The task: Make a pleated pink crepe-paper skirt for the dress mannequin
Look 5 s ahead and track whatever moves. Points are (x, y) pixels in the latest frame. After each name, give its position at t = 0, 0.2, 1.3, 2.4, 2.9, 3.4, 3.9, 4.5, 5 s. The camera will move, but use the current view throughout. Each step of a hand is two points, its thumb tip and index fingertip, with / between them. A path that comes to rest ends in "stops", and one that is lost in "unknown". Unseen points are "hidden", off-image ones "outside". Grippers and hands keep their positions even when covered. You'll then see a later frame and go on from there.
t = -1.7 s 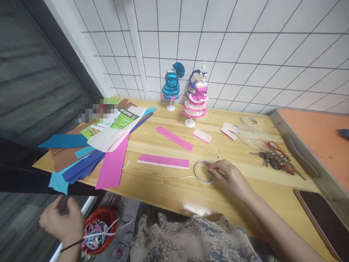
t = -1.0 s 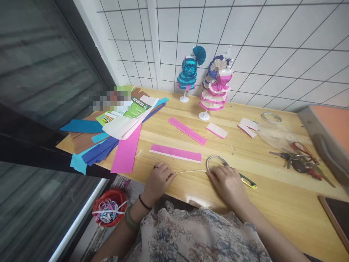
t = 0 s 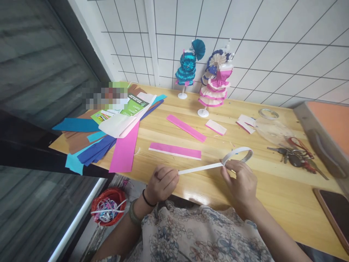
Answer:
roll of white double-sided tape: (237, 156) (240, 154) (216, 167) hidden hidden hidden (217, 148) (232, 153) (232, 153)
left hand: (176, 179)/(180, 180) (176, 177)/(180, 177) (168, 163)/(165, 166) (155, 141)/(147, 144) (152, 142)/(149, 145) (152, 143)/(149, 144) (155, 139)/(151, 142) (177, 153)/(172, 157) (175, 156)/(170, 161)
right hand: (223, 167)/(224, 167) (225, 165)/(225, 164) (210, 170)/(209, 166) (202, 153)/(198, 153) (207, 151)/(197, 149) (211, 151)/(198, 148) (225, 151)/(209, 143) (213, 164)/(211, 164) (178, 163)/(179, 163)

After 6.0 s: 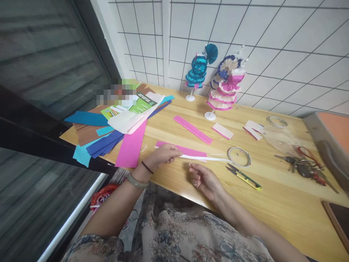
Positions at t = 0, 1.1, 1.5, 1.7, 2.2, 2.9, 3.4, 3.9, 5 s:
left hand: (182, 154)/(175, 158) (179, 155)/(175, 156) (176, 153)/(172, 154) (174, 147)/(168, 148) (168, 142)/(161, 144) (163, 139)/(159, 141) (161, 138)/(154, 140) (160, 139)/(153, 140) (158, 141)/(156, 143)
right hand: (191, 165)/(191, 166) (218, 159)/(214, 156) (217, 160)/(215, 160) (215, 158)/(212, 159) (210, 155)/(210, 157) (215, 156)/(214, 144) (211, 159)/(211, 159) (212, 154)/(213, 159) (210, 153)/(214, 159)

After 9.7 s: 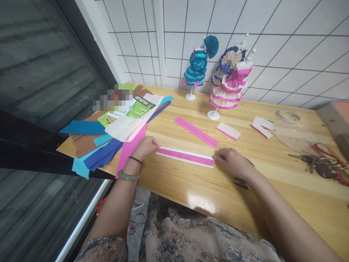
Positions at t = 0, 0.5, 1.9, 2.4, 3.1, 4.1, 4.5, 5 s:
roll of white double-sided tape: (245, 165) (249, 165) hidden (248, 186) (246, 184) (242, 181) (242, 181) hidden
left hand: (159, 147)/(156, 147) (156, 144)/(153, 139) (212, 177)/(203, 157) (204, 174)/(196, 154) (169, 159)/(163, 145) (151, 150)/(154, 147) (153, 152)/(157, 151) (152, 153)/(156, 149)
right hand: (216, 157)/(219, 164) (217, 157)/(220, 165) (223, 164)/(218, 154) (213, 168)/(206, 153) (215, 168)/(206, 156) (224, 157)/(220, 149) (168, 148)/(162, 147) (160, 146)/(162, 147)

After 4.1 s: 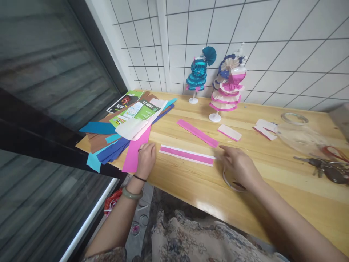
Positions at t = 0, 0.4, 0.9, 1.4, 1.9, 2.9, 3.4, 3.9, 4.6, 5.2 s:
left hand: (154, 148)/(157, 146) (156, 150)/(159, 149) (155, 151)/(158, 148) (159, 154)/(162, 154) (159, 154)/(162, 153) (159, 154)/(162, 154) (160, 154)/(163, 153) (158, 150)/(161, 152) (159, 146)/(161, 150) (159, 145)/(161, 149)
right hand: (222, 156)/(219, 149) (169, 147)/(165, 146) (163, 144)/(165, 146) (163, 145)/(166, 146) (165, 146)/(167, 148) stops

